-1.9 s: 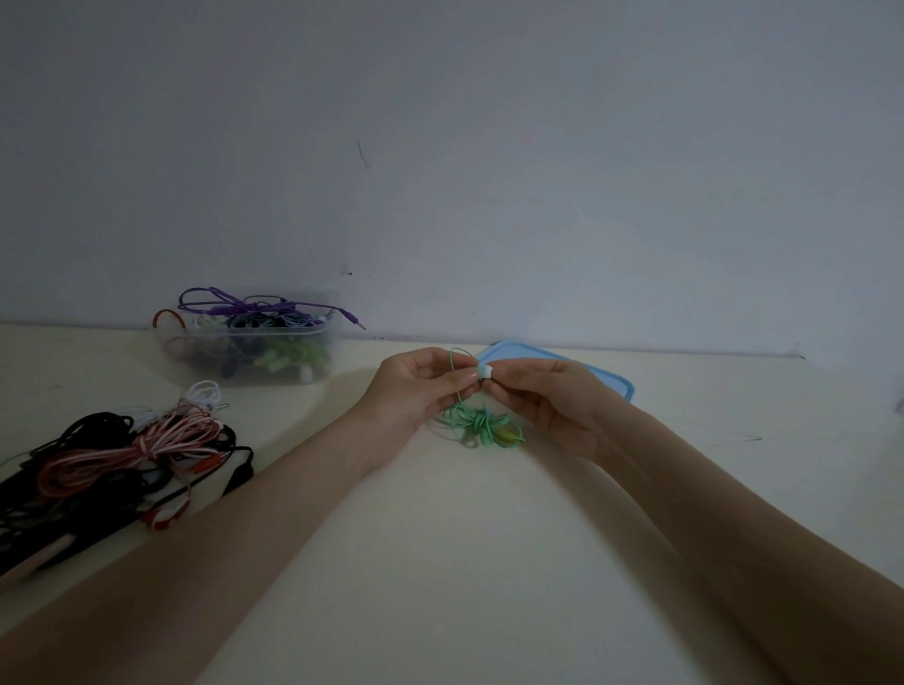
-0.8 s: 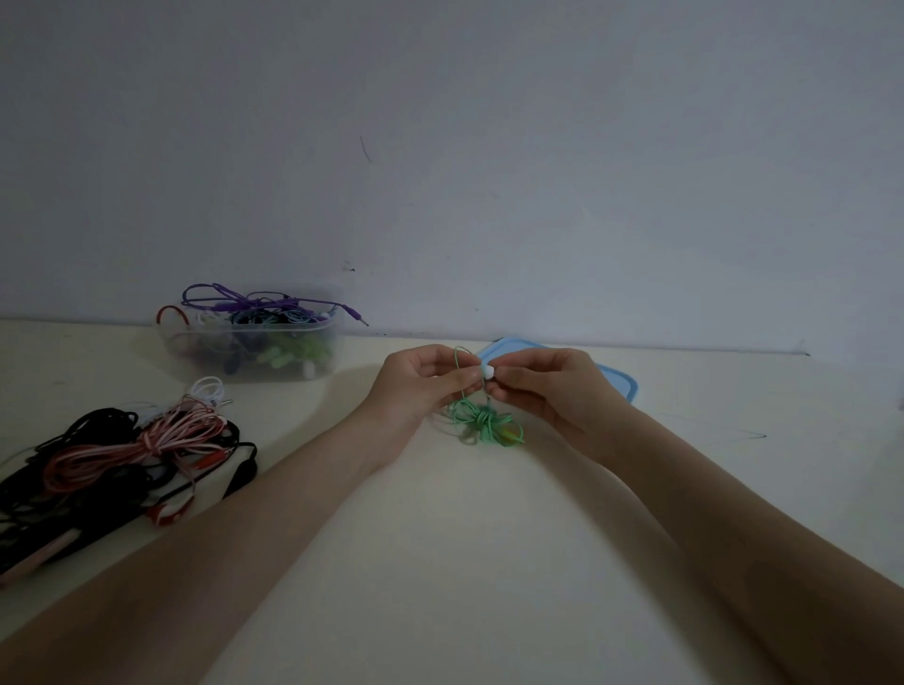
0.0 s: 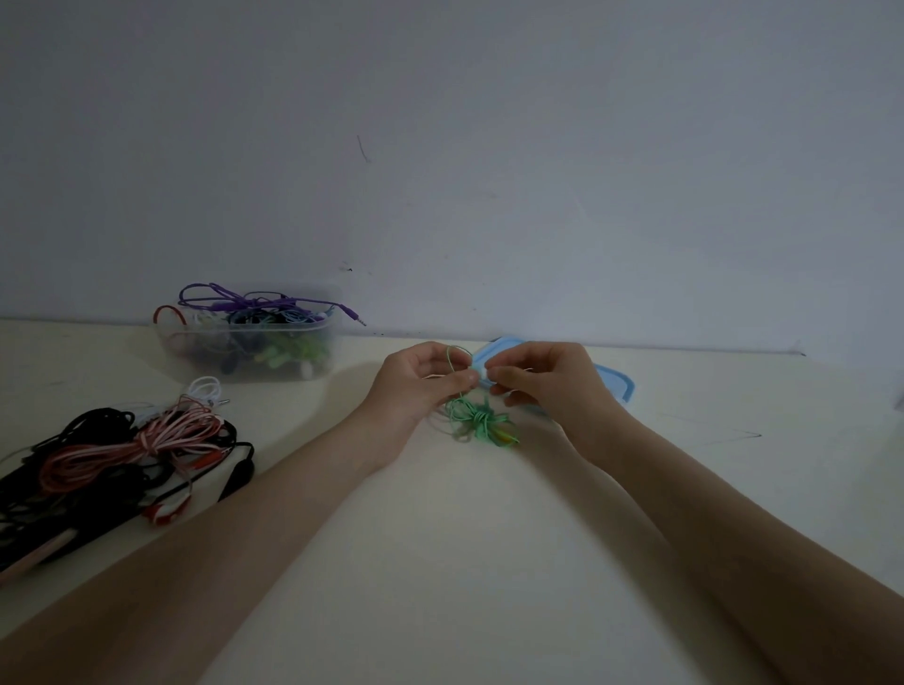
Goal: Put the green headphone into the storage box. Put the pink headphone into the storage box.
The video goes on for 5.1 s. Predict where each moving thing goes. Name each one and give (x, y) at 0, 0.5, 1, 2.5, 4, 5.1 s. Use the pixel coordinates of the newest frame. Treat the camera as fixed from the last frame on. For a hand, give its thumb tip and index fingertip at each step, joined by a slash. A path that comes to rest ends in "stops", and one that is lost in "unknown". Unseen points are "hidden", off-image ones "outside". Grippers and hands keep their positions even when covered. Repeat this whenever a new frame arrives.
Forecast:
green wired earphones: (480, 419) (472, 397) (308, 256) (306, 294) stops
pink wired earphones: (143, 445) (143, 445) (143, 445) (129, 440) (384, 341) (329, 245)
black ear-hook earphones with inline remote: (237, 476) (237, 476) (237, 476) (237, 476) (344, 514) (374, 490)
left hand: (476, 377)/(470, 363) (468, 360)/(441, 345) (297, 233)/(293, 219) (170, 450)/(156, 419) (412, 321)/(407, 335) (357, 248)/(360, 239)
right hand: (492, 372)/(486, 370) (473, 407)/(476, 379) (316, 263)/(325, 254) (180, 422)/(177, 404) (436, 393)/(428, 393) (389, 353)/(394, 345)

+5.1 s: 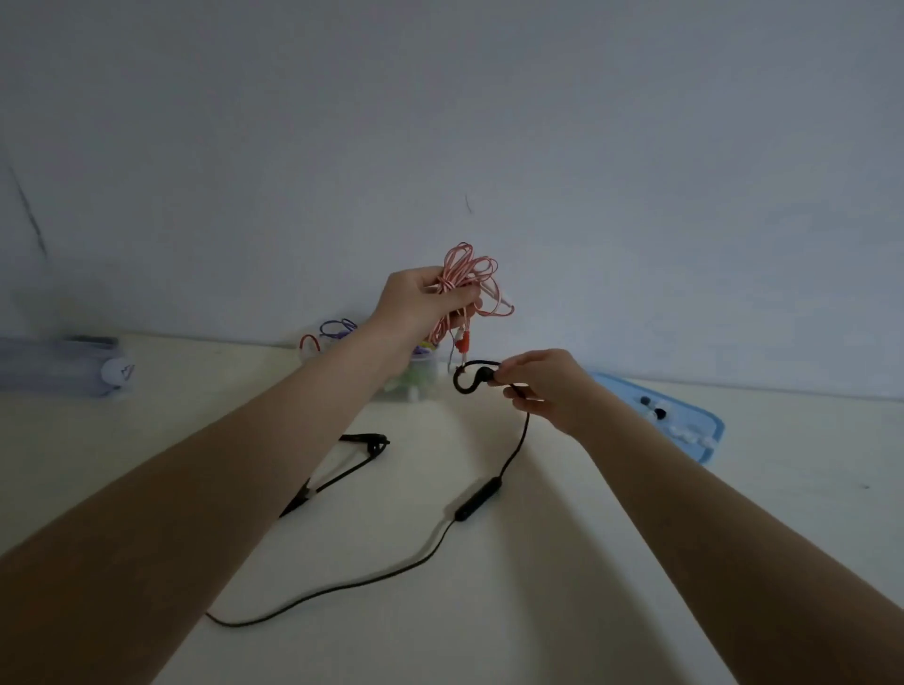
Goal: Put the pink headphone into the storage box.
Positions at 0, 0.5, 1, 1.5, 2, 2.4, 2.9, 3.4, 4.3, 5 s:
pink wired earphones: (459, 292) (492, 295) (547, 420) (587, 446) stops
black ear-hook earphones with inline remote: (477, 499) (450, 472) stops
left hand: (475, 292)/(478, 285) (513, 294)/(516, 293) (555, 413)/(550, 411) (572, 432)/(595, 436) (564, 445)/(579, 432) (581, 425)/(582, 420) (575, 420)/(573, 413) (575, 425)/(572, 414) stops
right hand: (490, 379)/(495, 373) (529, 309)/(488, 340) (614, 397)/(604, 407) (683, 390)/(662, 393) (661, 387)/(652, 384) (583, 426)/(588, 425) (595, 418)/(596, 414) (584, 423)/(586, 418) stops

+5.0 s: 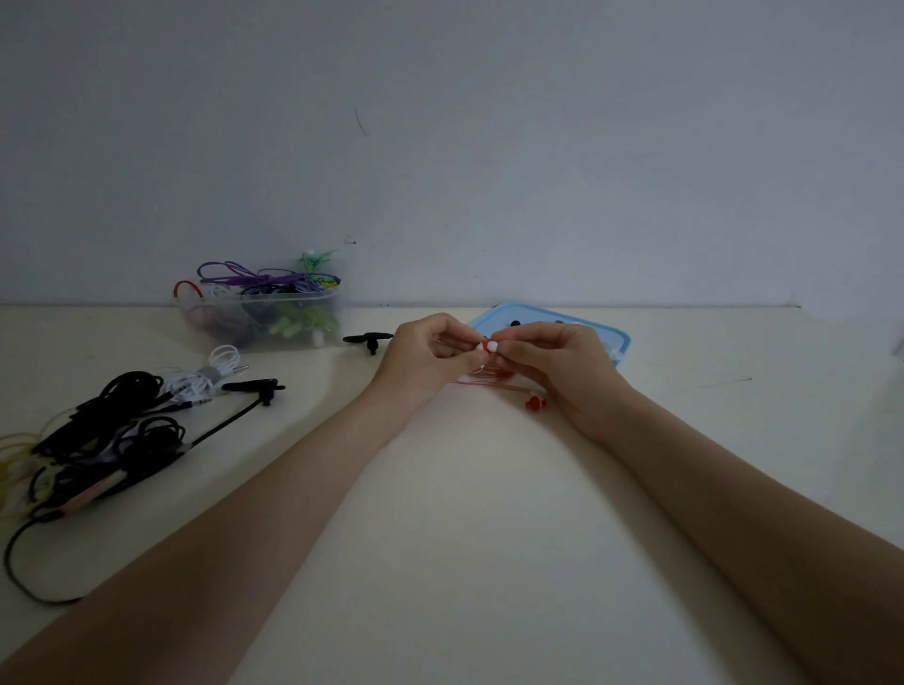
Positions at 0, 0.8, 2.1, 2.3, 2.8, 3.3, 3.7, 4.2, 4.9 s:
pink wired earphones: (489, 370) (488, 372) (499, 367) (497, 365) (498, 368) (500, 367) (506, 376) (454, 363) (492, 370)
white silicone ear tip: hidden hidden hidden hidden hidden (571, 331) hidden hidden (511, 334)
left hand: (486, 358)/(483, 344) (488, 359)/(487, 343) (496, 359)/(503, 345) (492, 366)/(491, 350) (496, 363)/(495, 352) (496, 359)/(500, 350) (504, 368)/(520, 359) (534, 399)/(556, 402) (501, 341)/(487, 339)
right hand: (494, 349)/(490, 342) (497, 351)/(487, 344) (535, 317)/(524, 315) (589, 290)/(567, 288) (587, 315)/(583, 318) (565, 323)/(566, 315) (519, 342)/(523, 336) (536, 328)/(533, 319) (516, 339)/(507, 331)

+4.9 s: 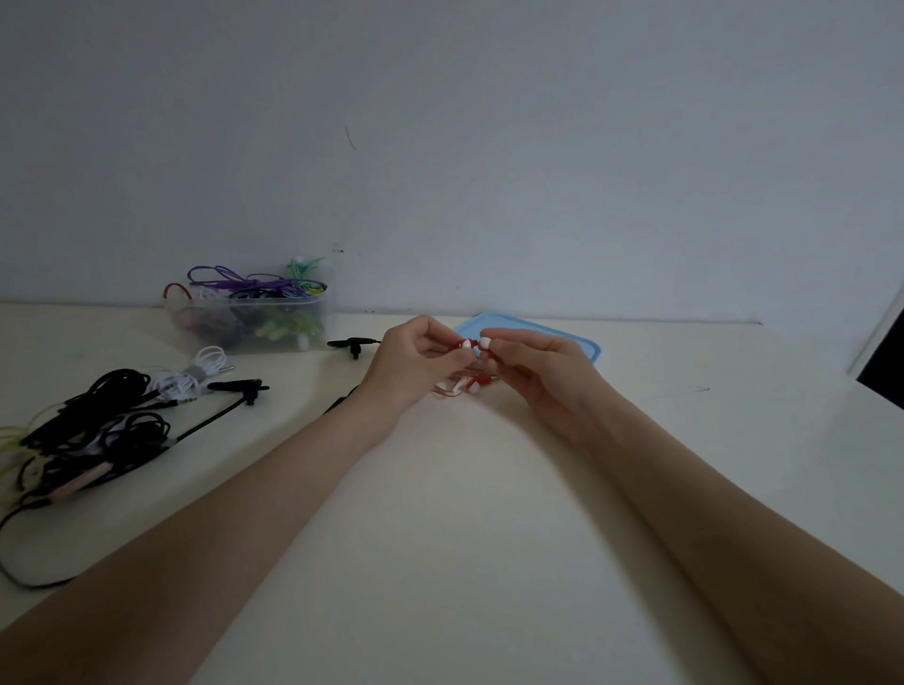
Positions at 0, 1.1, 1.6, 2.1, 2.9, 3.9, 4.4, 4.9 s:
pink wired earphones: (466, 376) (462, 381) (460, 385) (457, 386) (454, 387) (454, 379) (454, 380) (444, 366)
left hand: (475, 348)/(462, 346) (477, 355)/(469, 349) (474, 360)/(471, 352) (470, 360)/(466, 354) (470, 362)/(468, 355) (470, 355)/(465, 363) (468, 359)/(468, 367) (435, 373)/(431, 348)
right hand: (489, 347)/(480, 339) (485, 353)/(472, 346) (483, 355)/(464, 354) (483, 358)/(475, 354) (487, 364)/(477, 359) (481, 360)/(478, 350) (473, 362)/(472, 361) (471, 360)/(483, 362)

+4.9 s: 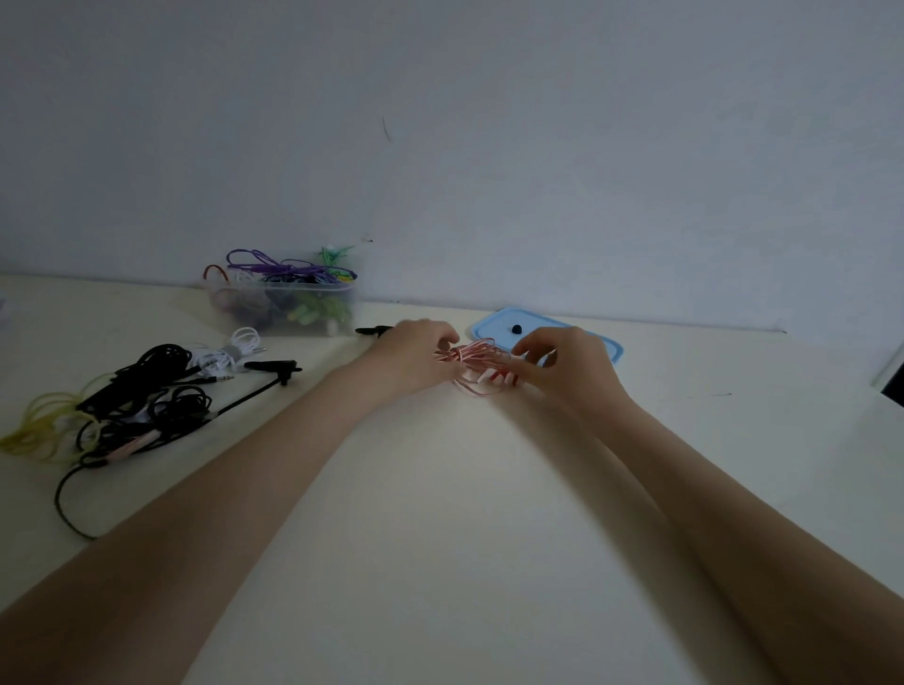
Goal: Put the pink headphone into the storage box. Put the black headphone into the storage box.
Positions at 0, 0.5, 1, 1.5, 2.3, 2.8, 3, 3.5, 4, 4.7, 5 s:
pink wired earphones: (470, 357) (450, 344) (314, 173) (317, 234) (317, 261) (290, 261) stops
black ear-hook earphones with inline remote: (373, 331) (373, 331) (373, 331) (373, 331) (373, 331) (322, 432) (314, 431) (419, 446) (418, 461) stops
black silicone ear tip: (516, 329) (516, 329) (516, 329) (516, 329) (516, 329) (516, 329) (516, 329) (516, 329) (501, 324) (476, 316) (471, 317)
left hand: (460, 364)/(457, 339) (435, 347)/(448, 334) (295, 165)/(308, 155) (299, 224)/(310, 219) (295, 238)/(303, 238) (288, 372)/(304, 376) (372, 290)/(383, 286) (486, 308)/(495, 301) (456, 331)/(480, 328) (460, 322)/(470, 312) (460, 330)/(469, 319)
right hand: (498, 352)/(508, 355) (461, 354)/(455, 350) (327, 163)/(325, 166) (323, 242)/(333, 218) (371, 232)/(356, 240) (390, 356)/(371, 355) (399, 340)/(392, 341) (513, 334)/(525, 341) (524, 319)/(509, 320) (474, 322)/(477, 316) (476, 318)/(475, 314)

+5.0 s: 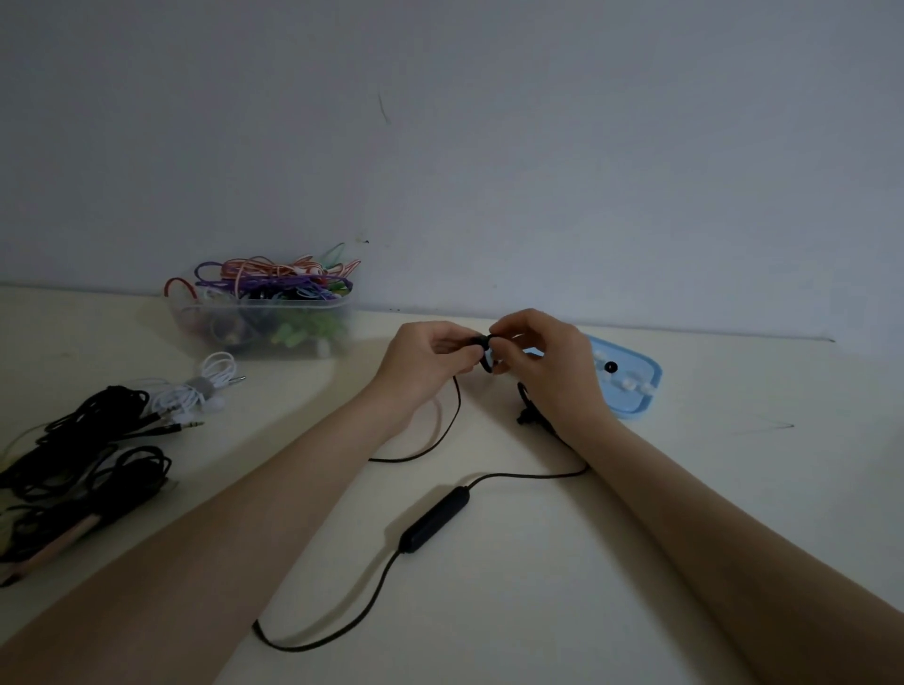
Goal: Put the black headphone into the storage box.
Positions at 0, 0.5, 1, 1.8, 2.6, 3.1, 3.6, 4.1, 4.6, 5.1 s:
left hand: (476, 352)/(485, 339) (477, 355)/(487, 337) (475, 355)/(485, 343) (478, 347)/(490, 330) (499, 355)/(489, 355) (493, 347)/(506, 352) (489, 351)/(505, 361) (486, 356)/(500, 367) (482, 358)/(497, 370) (486, 349)/(500, 351)
right hand: (495, 339)/(494, 335) (502, 339)/(492, 338) (495, 350)/(484, 345) (500, 347)/(486, 343) (493, 354)/(481, 352) (501, 352)/(489, 351) (500, 356)/(488, 356) (497, 363)/(484, 360) (494, 365)/(480, 361) (497, 350)/(486, 355)

